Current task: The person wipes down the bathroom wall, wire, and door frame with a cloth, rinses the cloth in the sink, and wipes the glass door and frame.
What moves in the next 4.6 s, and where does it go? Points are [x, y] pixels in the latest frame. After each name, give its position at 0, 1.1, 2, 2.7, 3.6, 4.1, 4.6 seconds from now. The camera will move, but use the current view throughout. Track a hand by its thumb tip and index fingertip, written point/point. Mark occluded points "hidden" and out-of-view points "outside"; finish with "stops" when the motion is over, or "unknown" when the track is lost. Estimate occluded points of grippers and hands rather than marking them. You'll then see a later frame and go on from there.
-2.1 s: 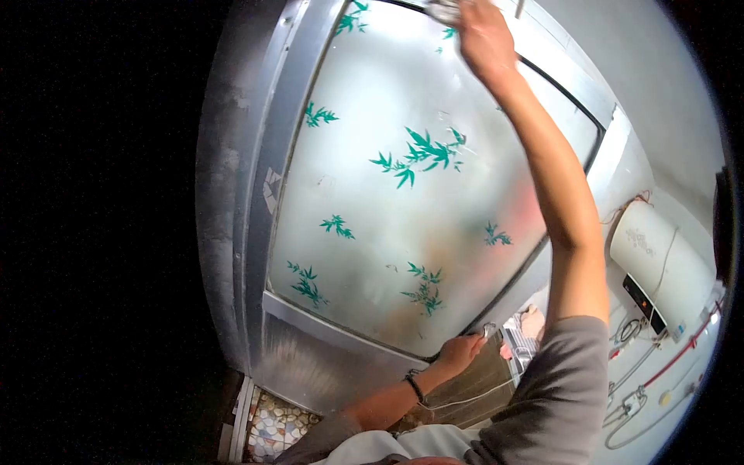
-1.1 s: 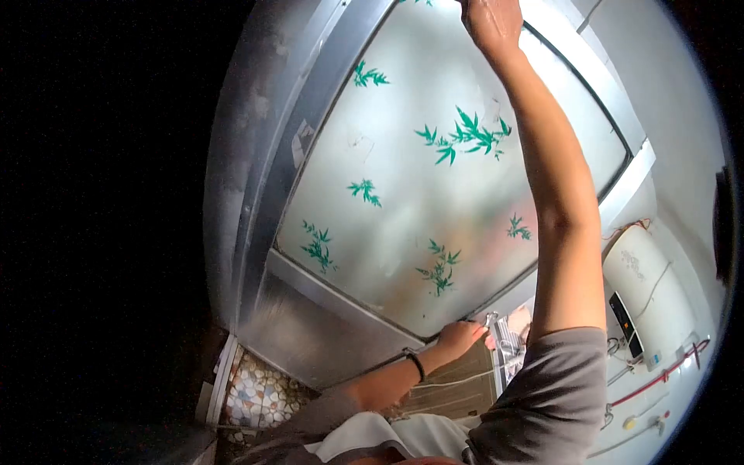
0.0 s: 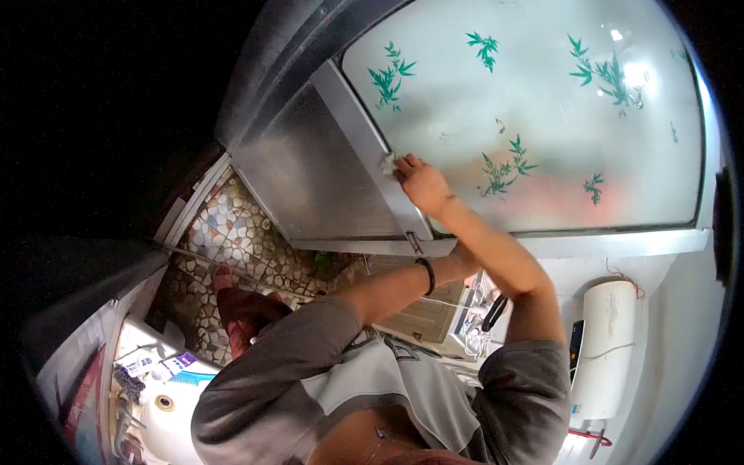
white cleaning cloth: [391, 165] [452, 207] [599, 145] hidden [497, 232] [602, 230] hidden
frosted glass door with leaf pattern: [488, 110] [481, 109] [485, 95] [477, 96] [475, 94] [483, 101] [489, 107]
left hand: [500, 258]/[502, 245] [483, 271]/[493, 250] [479, 272]/[491, 251] [472, 269]/[486, 247] [468, 269]/[484, 249] [480, 267]/[493, 252] [467, 262]/[488, 249]
right hand: [407, 183]/[401, 171] [470, 212]/[465, 202] [602, 180]/[606, 154] unknown

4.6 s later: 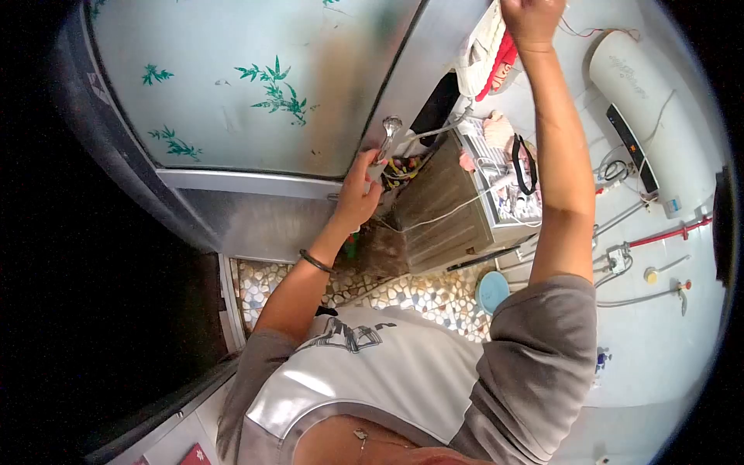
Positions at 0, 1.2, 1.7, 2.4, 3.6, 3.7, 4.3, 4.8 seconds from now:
white cleaning cloth: hidden [368, 124] [332, 196] [321, 167] [101, 107] [65, 87] [60, 66] [145, 184]
frosted glass door with leaf pattern: [215, 79] [254, 156] [267, 152] [228, 116] [237, 73] [244, 75] [265, 86] [265, 81]
left hand: [373, 183]/[377, 152] [369, 147]/[374, 115] [320, 207]/[321, 193] [357, 192]/[354, 165] [122, 86]/[100, 78] [83, 77]/[65, 66] unknown
right hand: outside [428, 103]/[435, 84] [422, 94]/[426, 85] [430, 115]/[444, 108] [438, 116]/[445, 109] [441, 116]/[445, 106] [446, 125]/[464, 119] [435, 118]/[460, 110]

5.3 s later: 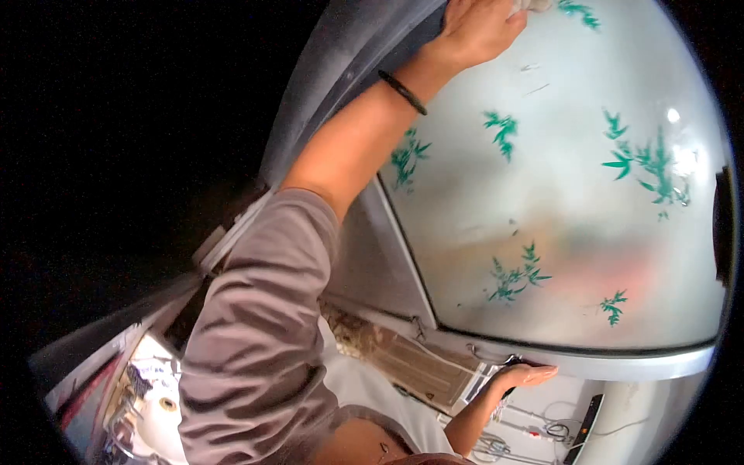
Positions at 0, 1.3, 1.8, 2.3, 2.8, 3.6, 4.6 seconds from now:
white cleaning cloth: [532, 6] [359, 224] [408, 254] [440, 318] [445, 313] [493, 265] hidden
frosted glass door with leaf pattern: [506, 203] [475, 250] [479, 281] [497, 337] [509, 380] [565, 370] [576, 300]
left hand: [521, 6]/outside [383, 233]/[361, 217] [417, 270]/[424, 254] [441, 335]/[447, 325] [441, 325]/[448, 316] [482, 272]/[494, 258] unknown
right hand: [551, 367]/[556, 365] [554, 361]/[564, 350] [552, 350]/[550, 341] [550, 348]/[551, 334] [553, 355]/[563, 335] [543, 347]/[555, 337] [539, 350]/[545, 342]

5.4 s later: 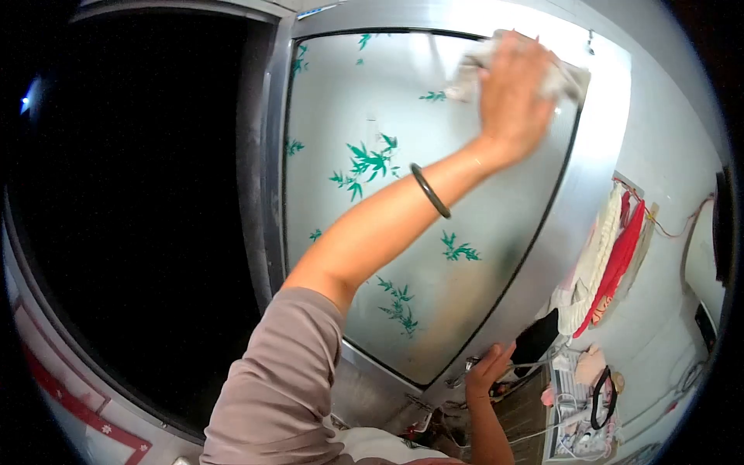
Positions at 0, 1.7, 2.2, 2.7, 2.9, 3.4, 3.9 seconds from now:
white cleaning cloth: [517, 70] [485, 366] [625, 321] [533, 360] [502, 369] [441, 405] [461, 418]
frosted glass door with leaf pattern: [363, 273] [520, 400] [520, 400] [513, 366] [511, 356] [513, 360] [504, 368]
left hand: [550, 100]/[545, 53] [476, 380]/[496, 356] [470, 394]/[467, 373] unknown
right hand: [494, 349]/[510, 340] [518, 374]/[538, 346] [614, 319]/[628, 291] unknown

